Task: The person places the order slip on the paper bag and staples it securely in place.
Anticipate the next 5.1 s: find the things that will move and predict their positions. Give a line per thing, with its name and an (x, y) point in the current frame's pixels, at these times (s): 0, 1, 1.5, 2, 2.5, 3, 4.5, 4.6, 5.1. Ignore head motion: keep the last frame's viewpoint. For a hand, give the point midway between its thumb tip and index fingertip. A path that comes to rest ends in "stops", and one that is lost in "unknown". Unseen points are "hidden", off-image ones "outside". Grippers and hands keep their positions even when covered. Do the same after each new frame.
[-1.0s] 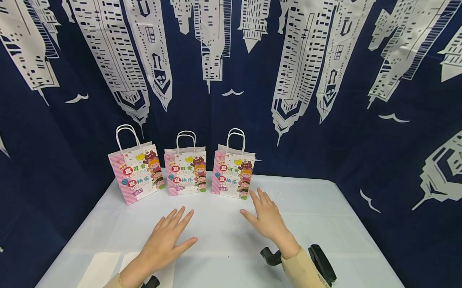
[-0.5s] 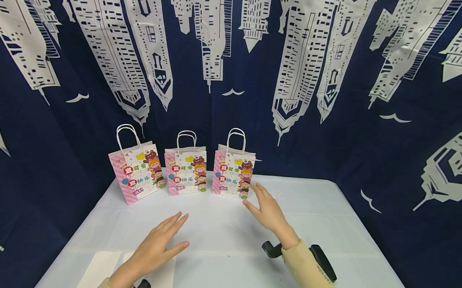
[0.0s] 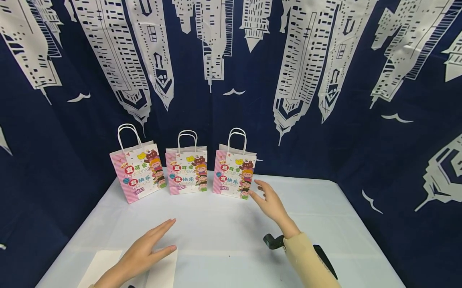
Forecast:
left hand: (181, 233) (169, 254) (169, 259) (167, 259) (168, 260) (169, 258) (167, 248) stops
right hand: (257, 186) (257, 178) (261, 174) (262, 173) (261, 170) (261, 166) (257, 165) (257, 166) (260, 170)

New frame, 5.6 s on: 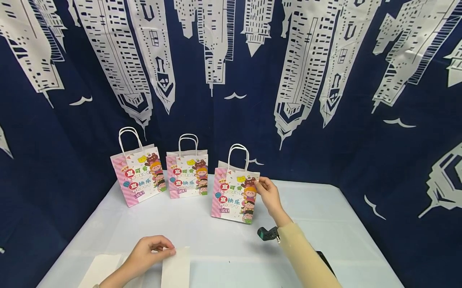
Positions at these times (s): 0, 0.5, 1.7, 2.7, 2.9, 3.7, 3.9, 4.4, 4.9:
pink cartoon paper bag: (235, 194) (230, 202) (225, 224) (228, 237) stops
white order slip: (176, 269) (189, 265) (219, 238) (225, 234) (228, 236) stops
left hand: (178, 250) (191, 243) (220, 226) (227, 223) (230, 225) (230, 224) (230, 224) (231, 223) (225, 219)
right hand: (260, 180) (256, 186) (252, 204) (256, 219) (258, 220) (253, 212) (250, 212) (246, 214) (247, 216)

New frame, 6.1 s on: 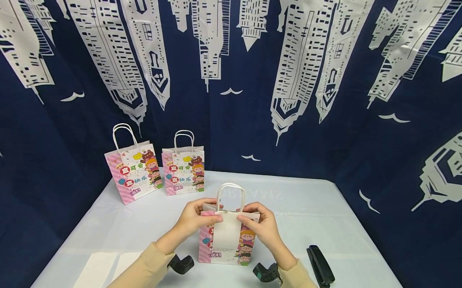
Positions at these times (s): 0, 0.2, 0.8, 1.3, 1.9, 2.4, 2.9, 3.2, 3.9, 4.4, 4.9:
black stapler: (320, 265) (320, 265) (320, 265) (320, 265) (320, 265) (320, 265) (320, 265) (320, 265) (318, 267) (314, 263) (296, 243)
right hand: (247, 214) (246, 215) (245, 215) (248, 213) (291, 218) (313, 231) (323, 243) (323, 246) (318, 251) (314, 245) (297, 227)

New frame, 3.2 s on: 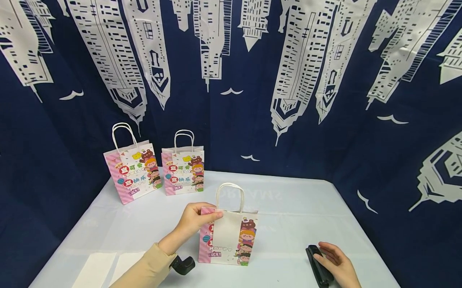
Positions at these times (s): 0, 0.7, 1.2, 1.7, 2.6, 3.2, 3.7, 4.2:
black stapler: (319, 265) (319, 266) (315, 263) (298, 243) (272, 219) (249, 213) (240, 209) (236, 205)
right hand: (322, 246) (318, 250) (313, 245) (297, 227) (270, 206) (247, 201) (237, 198) (233, 197)

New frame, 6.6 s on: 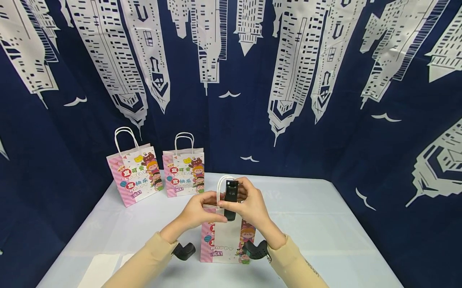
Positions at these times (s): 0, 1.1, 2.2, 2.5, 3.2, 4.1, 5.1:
right hand: (230, 195) (229, 195) (247, 187) (233, 207) stops

